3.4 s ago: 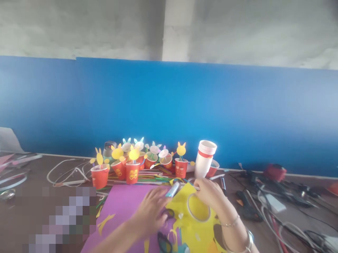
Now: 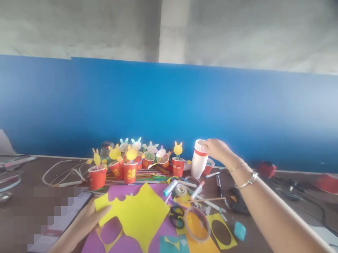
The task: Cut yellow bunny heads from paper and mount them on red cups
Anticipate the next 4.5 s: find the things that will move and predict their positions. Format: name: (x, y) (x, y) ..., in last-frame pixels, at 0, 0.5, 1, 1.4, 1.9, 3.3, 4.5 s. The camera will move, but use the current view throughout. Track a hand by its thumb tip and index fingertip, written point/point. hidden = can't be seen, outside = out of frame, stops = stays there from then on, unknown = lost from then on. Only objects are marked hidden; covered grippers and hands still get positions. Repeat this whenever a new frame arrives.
black-handled scissors: (175, 215) (175, 215) (175, 215) (175, 215) (175, 215) (172, 197) hidden
large yellow paper sheet with cutouts: (138, 215) (138, 216) (131, 214) (138, 214) stops
empty red paper cup: hidden (201, 145) (209, 117) (155, 202) (151, 193) (144, 190) (142, 191)
left hand: (116, 204)/(113, 201) (111, 201)/(108, 195) (158, 219)/(162, 206) (153, 201)/(159, 188) (158, 200)/(151, 180) (143, 186)/(148, 185) (138, 184)/(140, 179)
right hand: (207, 147)/(204, 150) (207, 147)/(202, 149) (214, 127)/(212, 126) (160, 185)/(155, 187) (153, 202)/(151, 180) (186, 194)/(177, 193) unknown

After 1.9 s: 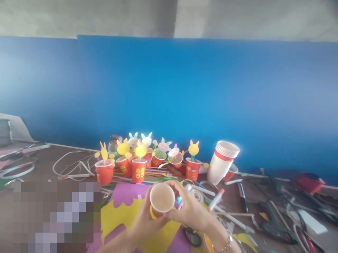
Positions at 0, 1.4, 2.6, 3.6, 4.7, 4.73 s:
black-handled scissors: (191, 234) (189, 210) hidden (174, 212) stops
empty red paper cup: (162, 201) (154, 196) (151, 195) (153, 197) stops
left hand: (170, 211)/(162, 184) (153, 191)/(158, 189) (147, 187)/(149, 180) (161, 195)/(156, 182) (156, 195)/(153, 183) (156, 195)/(154, 184)
right hand: (165, 214)/(162, 185) (205, 207)/(193, 203) unknown

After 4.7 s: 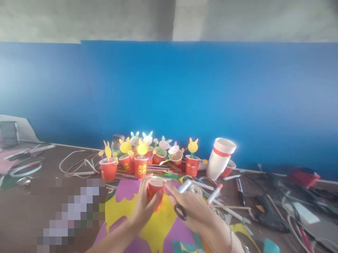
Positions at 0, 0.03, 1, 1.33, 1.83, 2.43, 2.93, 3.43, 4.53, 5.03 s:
black-handled scissors: (175, 202) (175, 202) (175, 206) (172, 207) (169, 208) (180, 220) (178, 229) stops
empty red paper cup: (156, 193) (156, 193) (156, 194) (156, 195) (158, 193) (154, 187) (157, 187) (159, 188) (163, 200) (162, 200)
thin wooden stick: (237, 208) (237, 208) (237, 208) (237, 208) (237, 208) (237, 208) hidden hidden (194, 178) (192, 180)
left hand: (158, 190)/(155, 179) (158, 190)/(155, 179) (158, 191)/(159, 189) (157, 190)/(159, 192) (157, 189)/(160, 186) (159, 187)/(152, 177) (161, 191)/(152, 174) (164, 194)/(156, 179) (161, 200)/(165, 182) (162, 200)/(163, 183)
right hand: (173, 198)/(165, 182) (174, 198)/(165, 183) (174, 199)/(166, 184) (175, 206)/(166, 184) (173, 203)/(166, 182) (195, 221)/(175, 190) (208, 197)/(205, 201) (218, 205)/(221, 203) (187, 177)/(187, 181) (182, 180)/(182, 183)

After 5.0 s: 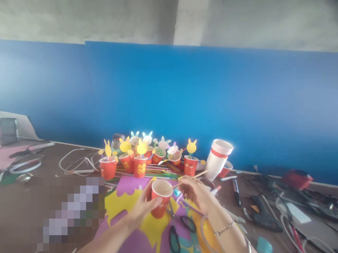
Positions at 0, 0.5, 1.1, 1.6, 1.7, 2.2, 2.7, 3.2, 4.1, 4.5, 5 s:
empty red paper cup: (161, 198) (158, 195) (157, 193) (157, 193) (156, 193) (155, 194) (156, 198) (160, 201) (158, 194) (163, 201) (164, 199)
thin wooden stick: (190, 179) (187, 179) (188, 180) (188, 181) (188, 182) (191, 186) (191, 202) (178, 202) (141, 192) (137, 190) (145, 206)
left hand: (161, 198)/(162, 182) (161, 202)/(162, 182) (160, 201)/(163, 187) (160, 198)/(161, 180) (160, 197)/(161, 180) (157, 196)/(161, 180) (156, 195)/(162, 186) (165, 218)/(173, 195) (165, 207)/(163, 184) (172, 218)/(170, 192) (167, 201)/(170, 198)
right hand: (180, 179)/(180, 182) (178, 178)/(179, 183) (177, 178)/(179, 185) (177, 178)/(178, 183) (176, 179)/(178, 185) (173, 185)/(171, 189) (172, 193)/(170, 201) (167, 198)/(161, 196) (173, 195)/(175, 201) (172, 202)/(177, 213) (158, 206)/(154, 215)

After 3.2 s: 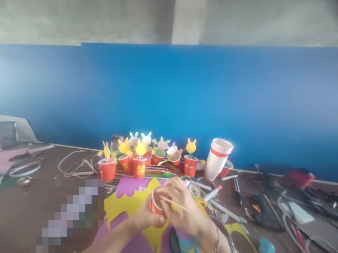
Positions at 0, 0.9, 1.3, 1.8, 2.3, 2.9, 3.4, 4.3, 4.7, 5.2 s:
black-handled scissors: (174, 235) (174, 235) (174, 235) (174, 235) (174, 235) (174, 235) (174, 235) (182, 195) (177, 200) (174, 196)
empty red paper cup: (159, 203) (158, 196) (162, 203) (163, 201) (164, 198) (162, 195) (156, 196) (158, 196) (160, 189) (157, 190)
thin wooden stick: (176, 204) (140, 194) (136, 193) (143, 209) (161, 170) (173, 167) (185, 190) hidden hidden hidden
left hand: (164, 221)/(172, 197) (165, 210)/(163, 185) (171, 220)/(170, 194) (167, 203)/(170, 200) (170, 209)/(163, 183) (168, 203)/(162, 184) (158, 193)/(158, 180) (153, 189)/(156, 179) (158, 194)/(156, 175) (157, 191)/(156, 188)
right hand: (166, 200)/(159, 198) (173, 196)/(174, 203) (172, 204)/(177, 215) (157, 208)/(153, 218) (168, 191)/(169, 188) (180, 178)/(181, 189) (198, 195)/(195, 197) (173, 196)/(173, 163) (169, 193)/(168, 166) (168, 191)/(167, 168)

